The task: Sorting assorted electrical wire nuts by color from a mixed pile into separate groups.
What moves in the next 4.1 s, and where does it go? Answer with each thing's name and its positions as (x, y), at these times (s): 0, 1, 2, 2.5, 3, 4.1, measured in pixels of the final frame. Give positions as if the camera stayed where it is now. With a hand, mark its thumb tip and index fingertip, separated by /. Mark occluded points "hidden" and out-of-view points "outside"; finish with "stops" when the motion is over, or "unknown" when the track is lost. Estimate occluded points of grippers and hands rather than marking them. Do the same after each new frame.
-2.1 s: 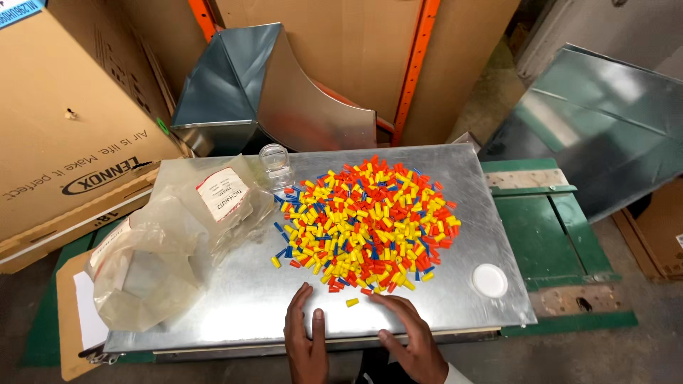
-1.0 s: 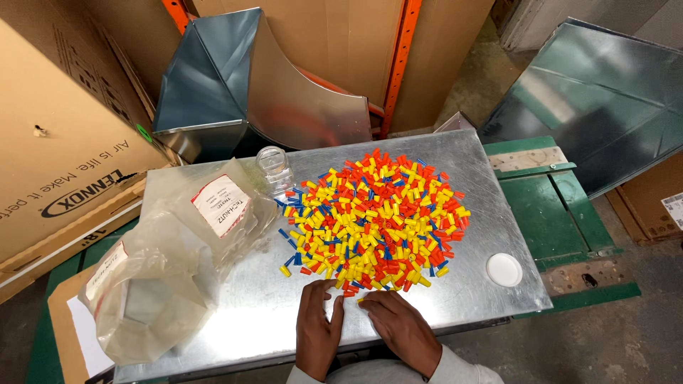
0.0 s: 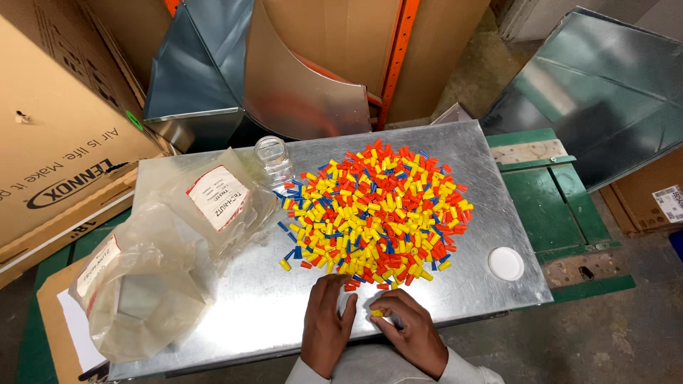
small bunch of yellow wire nuts: (377, 313) (379, 303) (369, 305) (369, 299) (367, 290) (380, 302)
left hand: (353, 294)/(348, 276) (358, 296)/(343, 269) (348, 281)/(349, 264) (351, 284)/(357, 264) (349, 277)/(349, 262) (354, 279)/(354, 267)
right hand: (371, 320)/(369, 306) (373, 310)/(382, 287) (364, 314)/(368, 291) (362, 307)/(368, 288) (361, 300)/(363, 287) (384, 284)/(372, 289)

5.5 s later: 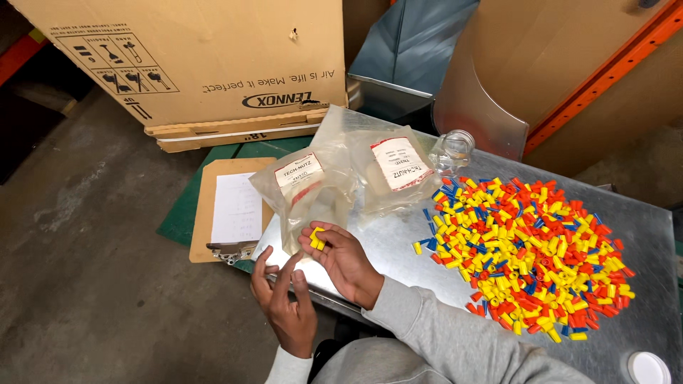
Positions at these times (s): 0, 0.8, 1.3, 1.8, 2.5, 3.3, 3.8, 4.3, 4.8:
small bunch of yellow wire nuts: (317, 239) (317, 212) stops
small bunch of orange wire nuts: hidden hidden (469, 318) (469, 318) (480, 315) (493, 311) (432, 226) hidden hidden
left hand: (294, 272)/(299, 254) (322, 274)/(316, 257) (439, 297)/(447, 287) (473, 294)/(480, 280) (481, 321)/(485, 312) (447, 318)/(463, 318) (442, 307)/(447, 306) (426, 310)/(432, 310) (406, 301)/(422, 297)
right hand: (317, 234)/(311, 228) (360, 274)/(355, 265) (491, 315)/(482, 313) (500, 312)/(513, 298) (489, 328)/(488, 308) (494, 323)/(490, 311) (449, 226)/(441, 217) (469, 189)/(417, 184) (431, 305)/(431, 282)

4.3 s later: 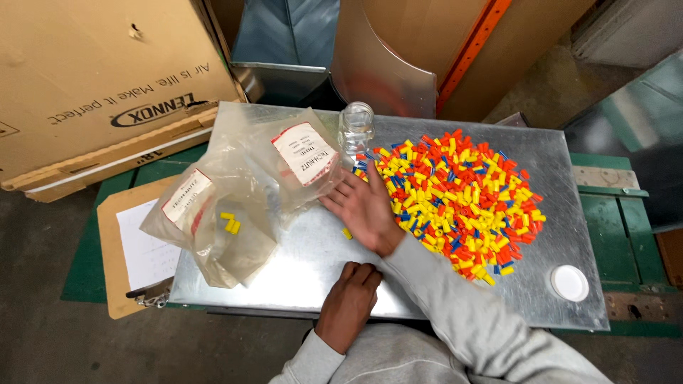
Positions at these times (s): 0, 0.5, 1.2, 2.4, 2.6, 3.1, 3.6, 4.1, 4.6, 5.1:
orange wire nut: hidden (361, 282) (340, 262) (335, 260) (334, 259) (349, 220) hidden hidden hidden hidden
small bunch of yellow wire nuts: (347, 233) (347, 233) (347, 233) (347, 233) (347, 233) (347, 233) (347, 233) (356, 239) (402, 286) (413, 291)
left hand: (370, 288)/(375, 287) (350, 285)/(365, 277) (338, 264)/(343, 243) (339, 247)/(335, 244) (329, 250)/(323, 247) (327, 255)/(326, 241) (342, 264)/(340, 249) (360, 243)/(358, 228) (390, 244)/(388, 227) (400, 246)/(400, 241)
right hand: (376, 162)/(329, 167) (370, 285)/(365, 262) (361, 292)/(349, 286) (363, 188)/(334, 193) (365, 180)/(324, 182) (361, 204)/(343, 202) (379, 218)/(372, 198) (383, 270)/(375, 261) (408, 267)/(390, 268) (422, 274)/(401, 273)

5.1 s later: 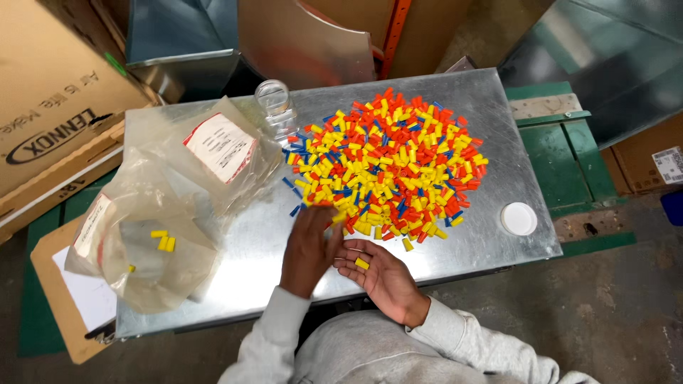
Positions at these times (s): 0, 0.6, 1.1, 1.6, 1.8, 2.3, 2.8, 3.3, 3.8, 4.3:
small bunch of yellow wire nuts: (362, 263) (406, 283) (389, 274) (300, 275) (216, 254) (148, 222) stops
small bunch of blue wire nuts: hidden hidden hidden (360, 249) (360, 249) (360, 249) (372, 249) (383, 249) (390, 241) (390, 231)
left hand: (335, 223)/(333, 218) (370, 244)/(372, 236) (364, 234)/(367, 238) (261, 306)/(268, 311) (224, 342)/(239, 352) (278, 316)/(284, 333) (346, 239)/(344, 224) (360, 220)/(367, 206) (386, 236)/(384, 222) (353, 210)/(351, 195)
right hand: (363, 245)/(344, 249) (418, 272)/(393, 268) (395, 263)/(373, 257) (297, 265)/(278, 268) (218, 233)/(207, 252) (279, 270)/(258, 276) (371, 256)/(365, 242) (386, 261)/(372, 243) (395, 223)/(380, 218) (390, 221)/(375, 212)

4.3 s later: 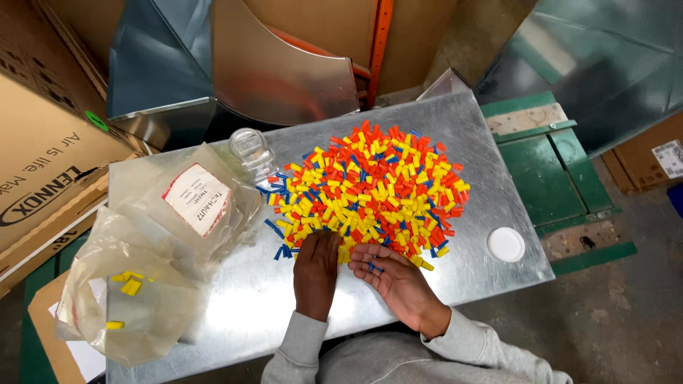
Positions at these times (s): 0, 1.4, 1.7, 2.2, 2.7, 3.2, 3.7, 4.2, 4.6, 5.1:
small bunch of blue wire nuts: (374, 268) (259, 114) (252, 117) hidden hidden hidden hidden hidden hidden hidden
small bunch of orange wire nuts: hidden hidden hidden hidden (298, 266) (318, 276) (349, 299) (327, 301) (239, 224) hidden
left hand: (338, 245)/(334, 230) (287, 289)/(293, 278) (280, 295)/(286, 285) (282, 294)/(291, 285) (302, 274)/(296, 256) (318, 283)/(312, 269) (306, 273)/(304, 257) (323, 317)/(311, 288) (272, 339)/(277, 320) (297, 309)/(297, 292)
right hand: (373, 257)/(358, 248) (266, 90)/(246, 96) (248, 86)/(225, 98) (249, 82)/(223, 98) (349, 234)/(341, 238) (354, 281)/(334, 281) (362, 284)/(338, 287) (332, 279)/(314, 280) (255, 191)/(229, 203) (345, 276)/(334, 274)

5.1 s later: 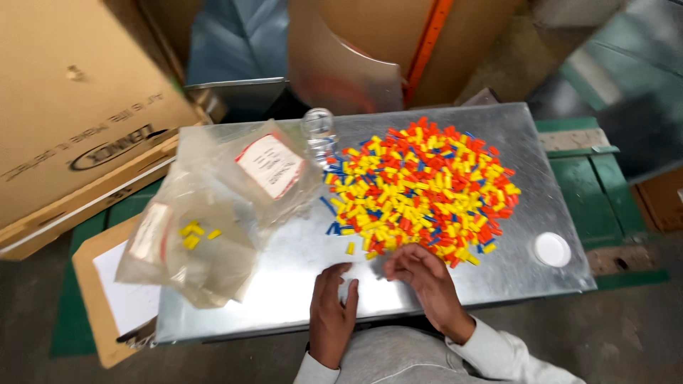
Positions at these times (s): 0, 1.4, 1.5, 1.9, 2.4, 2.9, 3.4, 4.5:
small bunch of yellow wire nuts: (351, 247) (344, 277) (342, 274) (265, 267) (203, 245) stops
small bunch of yellow wire nuts: hidden hidden hidden hidden hidden (409, 259) (421, 271) (413, 301)
left hand: (355, 282)/(354, 267) (335, 293)/(350, 278) (341, 283)/(346, 275) (287, 327)/(282, 312) (345, 287)/(350, 273) (380, 250)/(385, 227) (362, 267)/(370, 252) (349, 277)/(366, 260)
right hand: (405, 256)/(392, 253) (374, 293)/(359, 281) (364, 289)/(350, 279) (279, 249)/(259, 264) (370, 283)/(358, 277) (415, 274)/(414, 257) (410, 281)/(411, 263) (410, 294)/(400, 296)

